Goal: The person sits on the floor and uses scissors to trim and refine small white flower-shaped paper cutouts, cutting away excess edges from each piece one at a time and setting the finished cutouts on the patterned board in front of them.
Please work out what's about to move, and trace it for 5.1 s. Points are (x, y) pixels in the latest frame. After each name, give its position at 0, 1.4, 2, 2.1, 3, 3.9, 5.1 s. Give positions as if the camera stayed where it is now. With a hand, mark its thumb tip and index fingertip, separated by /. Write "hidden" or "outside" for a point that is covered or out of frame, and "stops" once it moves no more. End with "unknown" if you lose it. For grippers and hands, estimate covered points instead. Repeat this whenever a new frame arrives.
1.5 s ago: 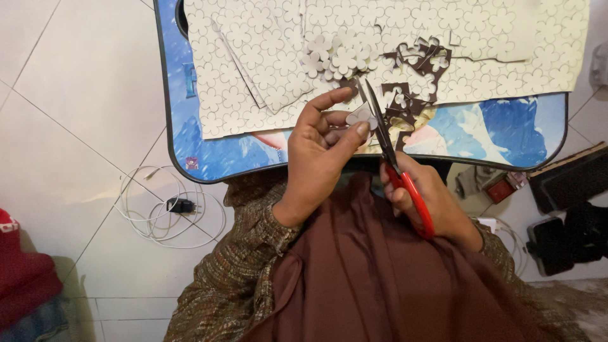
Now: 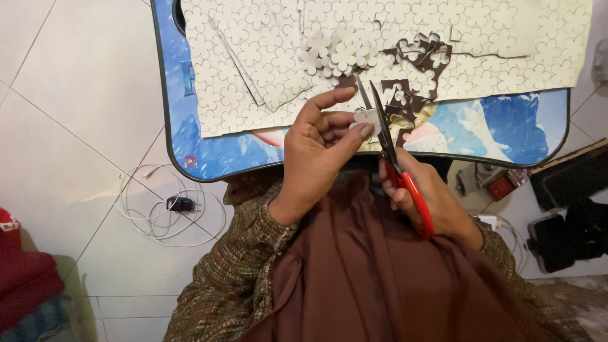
small white flower cutout: (368, 122) (369, 124) (377, 125) (377, 125) (380, 132) (366, 127) (367, 127)
left hand: (364, 131)/(349, 92) (366, 130)/(350, 95) (375, 135)/(370, 133) (374, 135)/(370, 131) (377, 138)/(374, 118) (358, 129)/(353, 105) (369, 137)/(355, 101)
right hand: (397, 193)/(384, 177) (397, 194)/(375, 172) (398, 190)/(369, 154) (396, 191)/(370, 159) (408, 191)/(373, 155) (404, 197)/(384, 184) (403, 193)/(381, 173)

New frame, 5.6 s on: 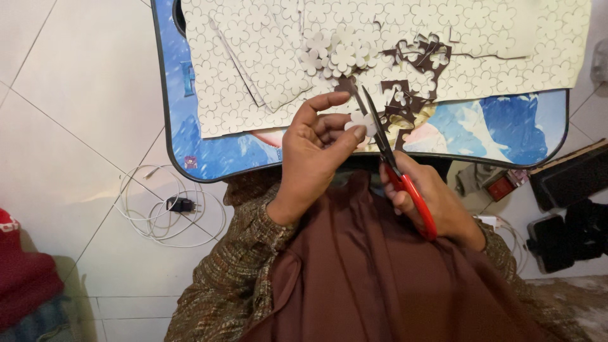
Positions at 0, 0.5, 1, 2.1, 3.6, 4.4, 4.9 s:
red-handled scissors: (391, 161) (388, 162) (387, 164) (395, 159) (392, 161) (389, 162) (404, 146)
small white flower cutout: (361, 123) (355, 121) (348, 120) (379, 130) (371, 137) (360, 132) (319, 47)
left hand: (358, 134)/(344, 97) (350, 126)/(336, 93) (346, 120)/(333, 89) (376, 142)/(370, 130) (367, 137)/(369, 121) (355, 132)/(352, 120) (320, 68)/(290, 31)
right hand: (399, 197)/(386, 182) (392, 199)/(391, 184) (388, 202)/(393, 187) (404, 193)/(368, 161) (400, 194)/(377, 172) (388, 192)/(390, 182) (401, 173)/(395, 172)

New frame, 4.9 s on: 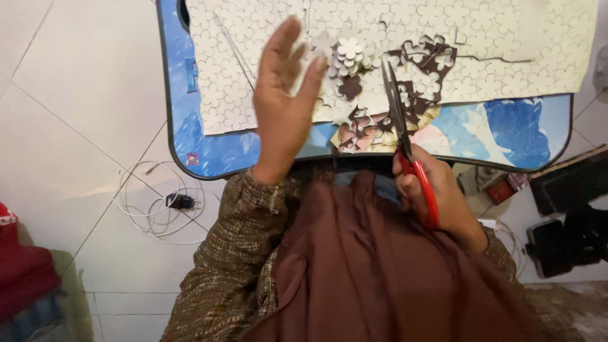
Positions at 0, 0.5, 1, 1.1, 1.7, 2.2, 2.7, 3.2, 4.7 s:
red-handled scissors: (406, 147) (373, 171) (373, 167) (372, 167) (419, 169) (453, 180) (388, 158) stops
flower-patterned paper piece: (253, 46) (253, 46) (253, 46) (253, 46) (267, 53) (257, 33) hidden (327, 21) (352, 45)
left hand: (324, 67)/(295, 29) (287, 77)/(238, 49) (290, 76)/(247, 47) (290, 75)/(250, 45) (278, 50)/(261, 4) (249, 34)/(239, 27) (301, 55)/(279, 20) (343, 102)/(321, 56) (357, 123)/(336, 71)
right hand: (403, 175)/(396, 174) (370, 201)/(394, 188) (365, 192)/(391, 179) (365, 191)/(389, 178) (406, 191)/(437, 186) (444, 204)/(466, 200) (383, 184)/(378, 167) (387, 183)/(379, 165) (390, 190)/(384, 184)

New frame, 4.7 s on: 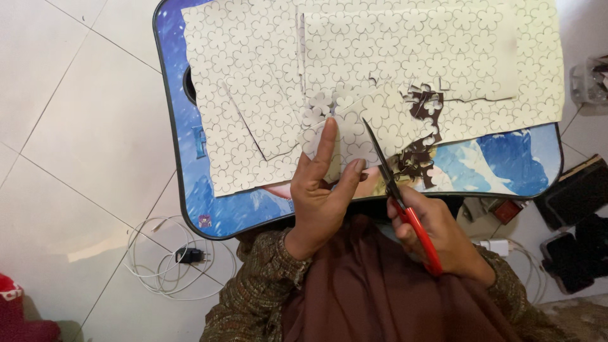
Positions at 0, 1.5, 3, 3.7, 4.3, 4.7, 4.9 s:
flower-patterned paper piece: (359, 133) (380, 165) (366, 134) (367, 135) (374, 135) (387, 145) (387, 145)
left hand: (359, 165)/(333, 121) (382, 183)/(376, 141) (352, 166)/(355, 132) (357, 163)/(354, 128) (362, 162)/(355, 131) (376, 174)/(366, 143) (376, 174)/(361, 138)
right hand: (401, 228)/(392, 218) (415, 224)/(394, 213) (401, 230)/(386, 209) (401, 237)/(396, 219) (398, 227)/(387, 213) (415, 230)/(381, 202) (416, 233)/(385, 209)

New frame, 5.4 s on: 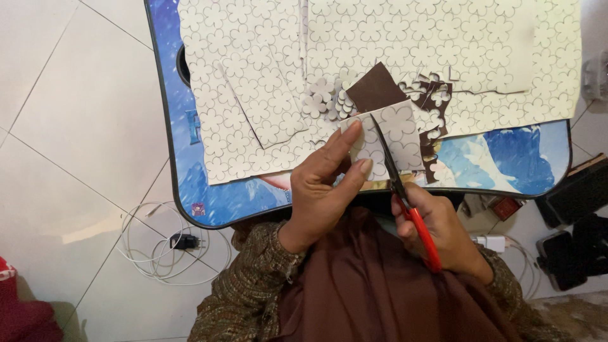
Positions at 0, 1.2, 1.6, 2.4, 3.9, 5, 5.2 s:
flower-patterned paper piece: (383, 141) (387, 163) (376, 161) (381, 171) (361, 167) (361, 164) (356, 162)
left hand: (366, 167)/(355, 126) (381, 176)/(375, 144) (372, 169)/(371, 142) (378, 180)/(383, 155) (351, 166)/(359, 139) (377, 174)/(350, 113) (373, 173)/(342, 112)
right hand: (402, 226)/(398, 213) (406, 221)/(379, 192) (399, 217)/(390, 208) (410, 226)/(385, 177) (403, 228)/(395, 216) (415, 226)/(391, 209) (412, 225)/(392, 212)

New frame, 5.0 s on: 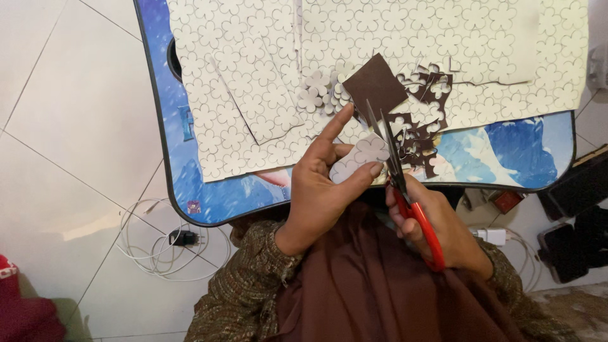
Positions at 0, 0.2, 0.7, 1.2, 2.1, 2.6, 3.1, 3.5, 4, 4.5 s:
flower-patterned paper piece: (359, 159) (354, 157) (342, 150) (333, 143) (343, 159) (363, 171) (380, 171) (377, 167) (377, 174) (374, 174)
left hand: (376, 168)/(347, 106) (371, 167)/(340, 105) (357, 160)/(324, 97) (348, 156)/(308, 94) (360, 158)/(338, 107) (371, 168)/(356, 120) (382, 169)/(373, 133) (378, 164)/(364, 137) (377, 173)/(374, 146) (372, 171)/(373, 146)
right hand: (414, 222)/(391, 204) (411, 221)/(391, 207) (405, 225)/(396, 212) (397, 227)/(398, 215) (406, 230)/(389, 209) (408, 226)/(377, 201) (401, 223)/(370, 175) (407, 222)/(377, 196) (420, 225)/(378, 185) (423, 227)/(382, 198)

